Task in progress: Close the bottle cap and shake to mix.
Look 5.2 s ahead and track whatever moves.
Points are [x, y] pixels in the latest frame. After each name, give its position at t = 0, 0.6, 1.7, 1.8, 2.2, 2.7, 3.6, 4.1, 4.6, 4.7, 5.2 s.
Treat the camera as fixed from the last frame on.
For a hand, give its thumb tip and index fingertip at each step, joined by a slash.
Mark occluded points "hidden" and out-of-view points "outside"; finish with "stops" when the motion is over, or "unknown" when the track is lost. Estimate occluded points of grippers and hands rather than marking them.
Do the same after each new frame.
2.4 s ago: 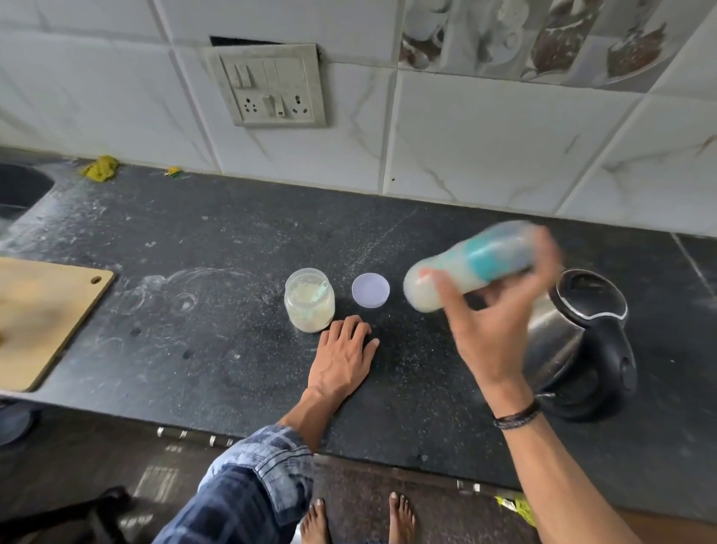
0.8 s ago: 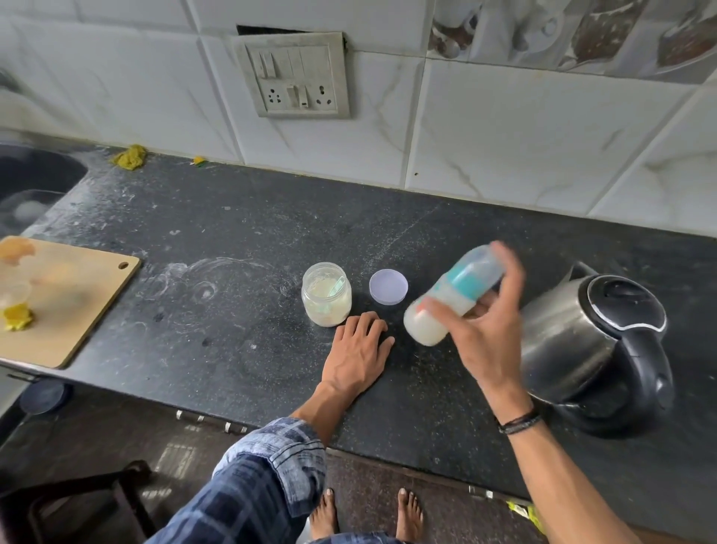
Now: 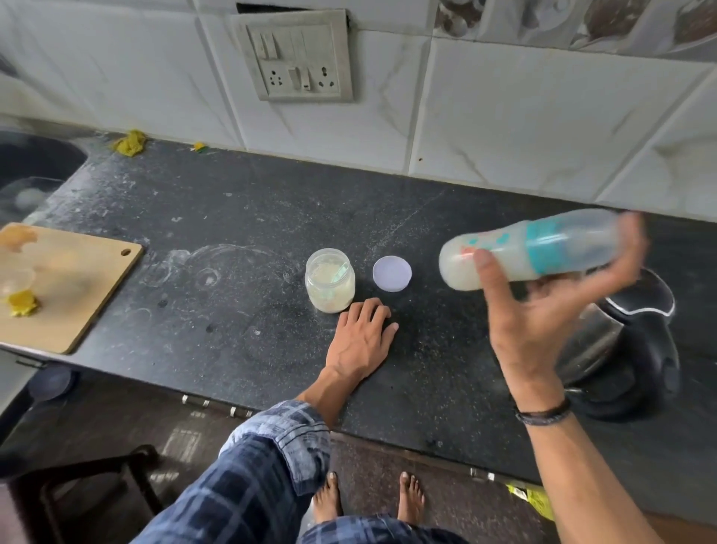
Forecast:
baby bottle with teal collar and clear cap: [529, 249] [475, 262] [528, 246] [478, 259] [531, 242] [504, 254] [532, 241] [516, 251] [490, 255] [520, 255] [478, 258]
right hand: [469, 256]/[586, 209] [445, 266]/[531, 212] [475, 251]/[588, 206] [451, 260]/[537, 205] [479, 247]/[600, 203] [465, 257]/[576, 203] [480, 247]/[606, 198] [479, 251]/[595, 206] [469, 253]/[574, 207] [487, 253]/[607, 212] [461, 254]/[558, 206]

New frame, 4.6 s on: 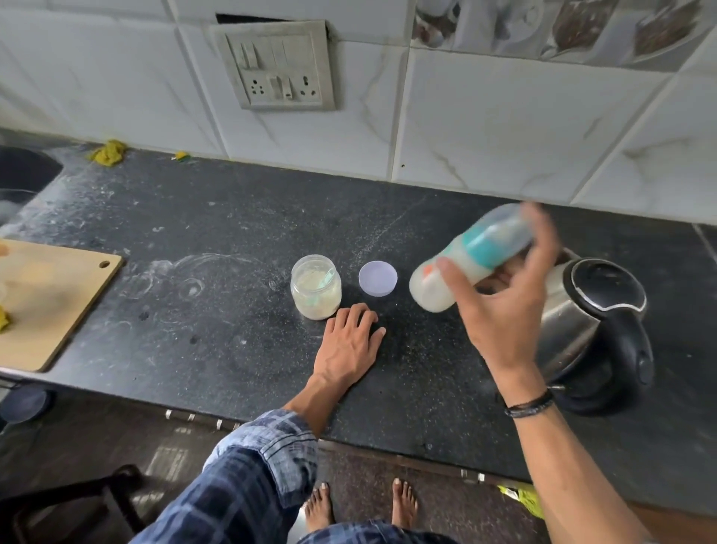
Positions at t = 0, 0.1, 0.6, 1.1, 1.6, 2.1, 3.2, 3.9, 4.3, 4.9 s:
baby bottle with teal collar and clear cap: [470, 257] [499, 255] [460, 260] [546, 249] [492, 259] [472, 252] [547, 245] [424, 314] [420, 319] [477, 283]
right hand: [450, 255]/[548, 208] [467, 254]/[579, 212] [443, 256]/[533, 207] [494, 249]/[617, 218] [463, 257]/[560, 210] [453, 252]/[544, 202] [498, 246]/[617, 216] [407, 327]/[433, 282] [399, 338]/[432, 287] [436, 296]/[534, 248]

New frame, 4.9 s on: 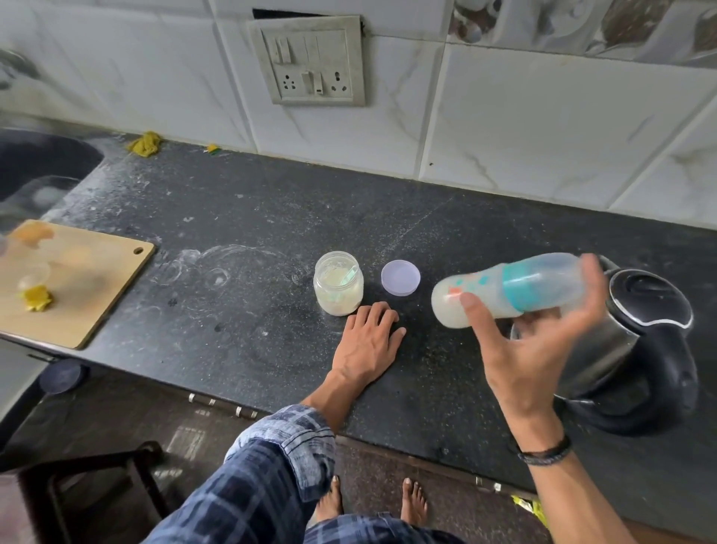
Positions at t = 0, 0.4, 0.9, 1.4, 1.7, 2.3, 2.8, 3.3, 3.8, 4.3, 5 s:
baby bottle with teal collar and clear cap: [507, 289] [508, 279] [494, 277] [477, 277] [479, 287] [447, 319] [444, 307] [509, 267] [488, 276] [517, 279] [506, 267]
right hand: [462, 300]/[571, 255] [457, 285]/[564, 240] [449, 288]/[549, 239] [442, 291]/[523, 234] [446, 297]/[534, 247] [426, 331]/[466, 285] [423, 322]/[453, 270] [462, 274]/[573, 233] [459, 283]/[551, 242] [479, 279]/[582, 247] [477, 272]/[574, 232]

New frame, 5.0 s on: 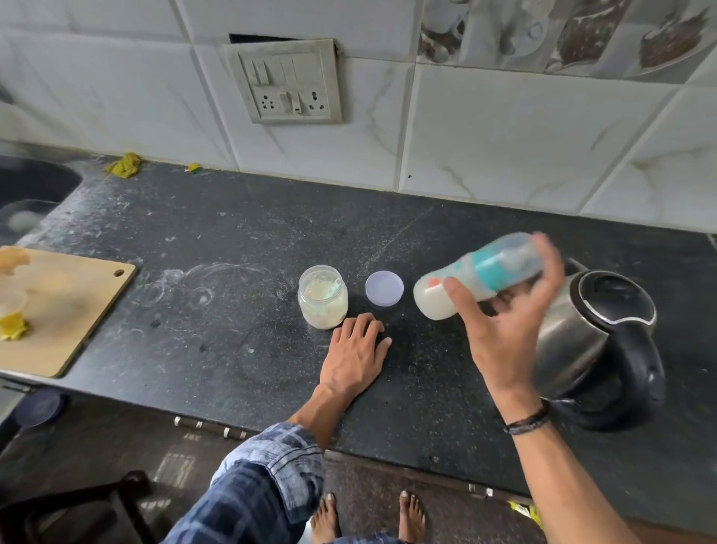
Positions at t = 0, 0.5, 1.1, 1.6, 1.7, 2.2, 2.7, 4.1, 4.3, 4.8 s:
baby bottle with teal collar and clear cap: [478, 275] [510, 273] [477, 282] [527, 276] [500, 269] [507, 279] [461, 294] [517, 261] [469, 279] [499, 278]
right hand: [453, 281]/[539, 239] [480, 274]/[591, 246] [440, 287]/[539, 241] [484, 275]/[597, 247] [460, 272]/[569, 236] [470, 283]/[583, 249] [439, 299]/[519, 253] [470, 269]/[588, 237] [444, 279]/[528, 234] [462, 278]/[562, 237]

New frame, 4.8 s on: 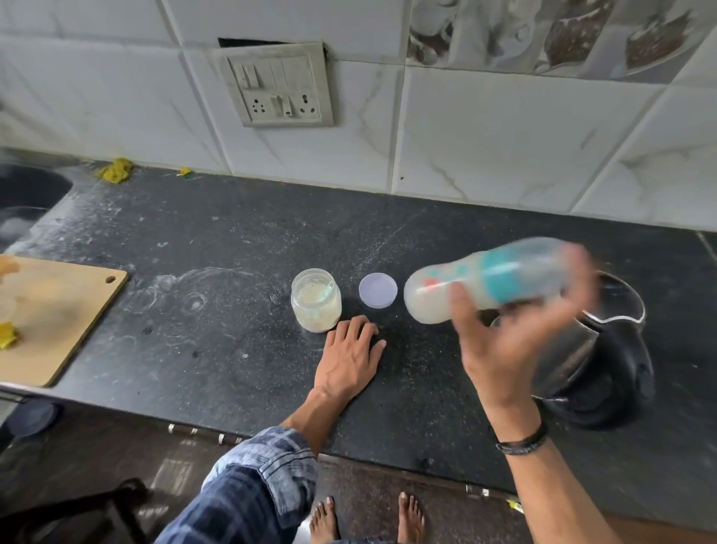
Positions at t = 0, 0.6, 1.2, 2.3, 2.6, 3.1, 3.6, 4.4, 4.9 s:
baby bottle with teal collar and clear cap: [487, 279] [428, 329] [424, 335] [513, 299] [534, 296] [475, 304] [503, 296] [482, 292] [461, 302]
right hand: [451, 280]/[548, 238] [411, 342]/[436, 295] [399, 355]/[434, 303] [463, 301]/[576, 263] [471, 294]/[588, 267] [434, 308]/[536, 257] [455, 298]/[563, 257] [447, 295]/[554, 250] [429, 302]/[525, 264]

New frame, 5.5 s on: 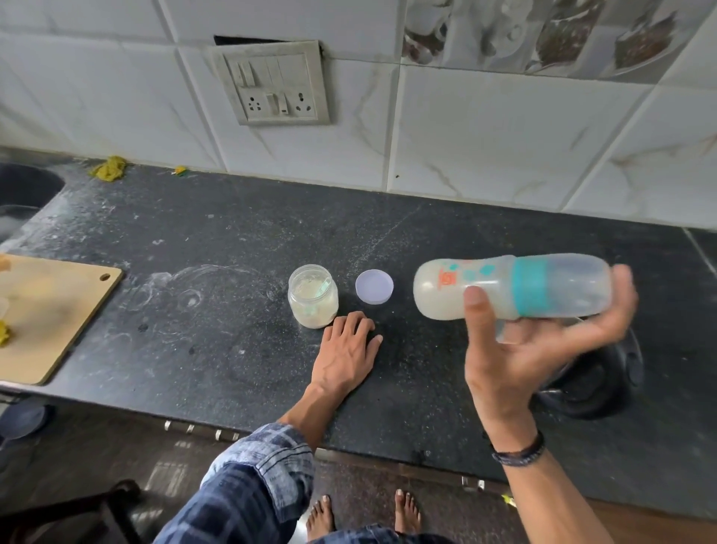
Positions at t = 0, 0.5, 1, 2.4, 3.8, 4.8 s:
baby bottle with teal collar and clear cap: [512, 287] [457, 296] [487, 281] [453, 284] [419, 333] [491, 286]
right hand: [464, 289]/[579, 256] [425, 291]/[527, 256] [451, 282]/[547, 248] [430, 289]/[515, 241] [397, 347]/[438, 300] [434, 308]/[542, 248]

